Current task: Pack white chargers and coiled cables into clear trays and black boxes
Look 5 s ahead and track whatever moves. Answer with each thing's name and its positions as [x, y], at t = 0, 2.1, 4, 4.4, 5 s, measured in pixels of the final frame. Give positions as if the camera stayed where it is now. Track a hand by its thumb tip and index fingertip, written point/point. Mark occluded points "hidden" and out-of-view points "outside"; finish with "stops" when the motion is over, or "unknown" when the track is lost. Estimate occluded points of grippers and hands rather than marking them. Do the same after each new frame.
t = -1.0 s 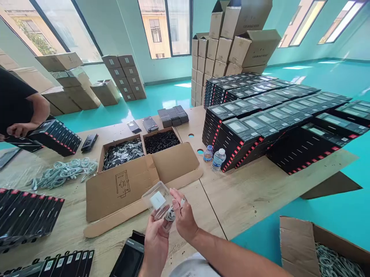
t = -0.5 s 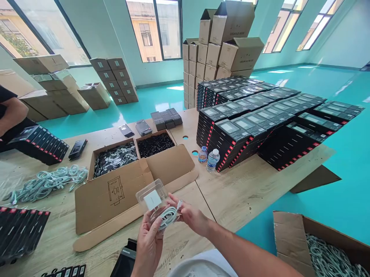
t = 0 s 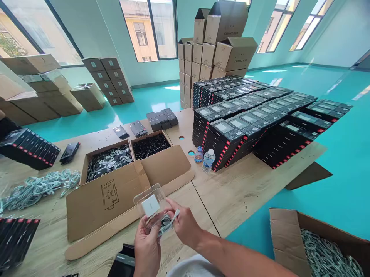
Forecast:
pair of small water bottles: [204, 158] outside hidden hidden hidden
right hand: [167, 212]/[162, 198] outside unknown

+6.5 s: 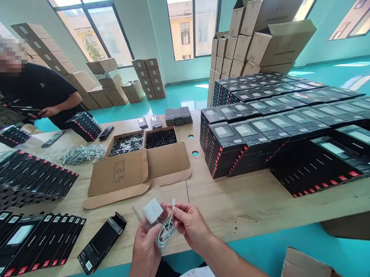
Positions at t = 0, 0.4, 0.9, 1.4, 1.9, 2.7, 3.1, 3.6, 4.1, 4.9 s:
clear tray with white charger: [155, 218] [138, 209] [134, 207] [140, 205] [136, 204] [140, 210] [136, 205] [140, 207] [140, 207] [143, 214]
coiled white cable: [166, 232] [143, 226] [140, 223] [142, 224] [141, 221] [142, 229] [143, 218] [146, 223] [145, 224] [145, 229]
left hand: [164, 222]/[161, 207] [141, 217]/[144, 199] [135, 213]/[140, 197] [141, 211]/[144, 196] [139, 208]/[140, 195] [138, 216]/[141, 202] [137, 210]/[139, 192] [138, 213]/[144, 194] [139, 213]/[144, 196] [141, 207]/[145, 198]
right hand: [170, 208]/[169, 209] [143, 205]/[149, 200] [141, 199]/[139, 197] [155, 210]/[147, 194] [149, 200]/[143, 194] [152, 208]/[149, 204] [152, 215]/[143, 193] [156, 209]/[144, 197] [153, 206]/[145, 196] [149, 208]/[153, 195]

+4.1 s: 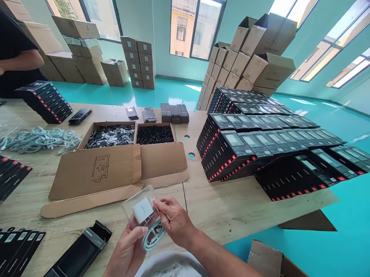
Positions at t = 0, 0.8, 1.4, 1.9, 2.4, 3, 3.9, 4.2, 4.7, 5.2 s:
clear tray with white charger: [145, 215] [149, 224] [143, 226] [158, 217] [145, 191] [155, 200] hidden hidden hidden hidden
coiled white cable: [154, 236] [153, 242] [149, 241] [155, 236] [131, 202] [145, 210] hidden hidden hidden hidden
black retail box with window: [80, 254] [80, 254] [80, 254] [66, 267] [118, 229] [124, 225] [155, 222] [158, 221] [155, 224] [160, 233]
left hand: [149, 224]/[146, 200] [150, 215]/[145, 203] [147, 206]/[121, 200] [116, 230]/[103, 218] [128, 231]/[128, 206] [138, 225]/[138, 196] [163, 229]/[147, 204] [161, 232]/[152, 205] [162, 233]/[151, 208] [159, 234]/[155, 212]
right hand: [161, 213]/[151, 202] [160, 217]/[158, 199] [155, 242]/[154, 227] [166, 205]/[168, 194] [155, 196]/[165, 176] [165, 203]/[168, 182] [153, 227]/[153, 206] [156, 228]/[151, 207] [159, 221]/[162, 217] [164, 217]/[167, 217]

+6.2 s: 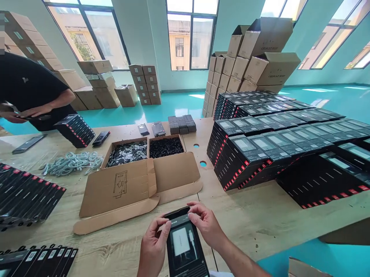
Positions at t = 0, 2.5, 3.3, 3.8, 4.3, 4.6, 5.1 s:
black retail box with window: [184, 248] hidden hidden hidden outside stops
black retail box with window: [247, 148] [247, 148] [243, 155] [171, 221] [155, 243] [158, 249] [160, 245]
clear tray with white charger: hidden hidden [239, 152] [168, 215] hidden hidden hidden
right hand: [187, 215]/[188, 217] [194, 213]/[191, 210] [234, 172]/[232, 160] [180, 236]/[175, 215] [174, 236]/[165, 219] [177, 243]/[167, 232] [182, 229]/[174, 219]

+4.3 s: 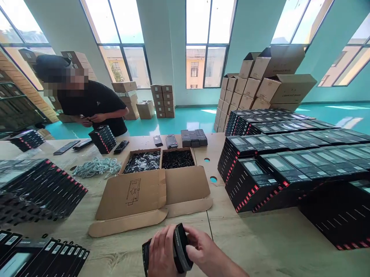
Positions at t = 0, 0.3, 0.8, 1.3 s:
black retail box with window: [166, 252] [168, 260] [170, 258] [152, 253]
left hand: [178, 251]/[174, 226] [173, 256]/[182, 233] [177, 264]/[177, 230] [164, 250]/[158, 229]
right hand: [184, 249]/[177, 230] [187, 259]/[177, 244] [192, 244]/[184, 233] [176, 234]/[182, 229]

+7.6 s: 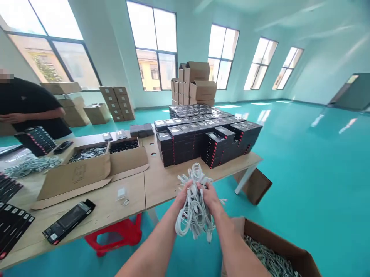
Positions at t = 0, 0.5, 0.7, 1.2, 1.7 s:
bunch of coiled white cables: [195, 204] [143, 178] [128, 171] [132, 171] [132, 171]

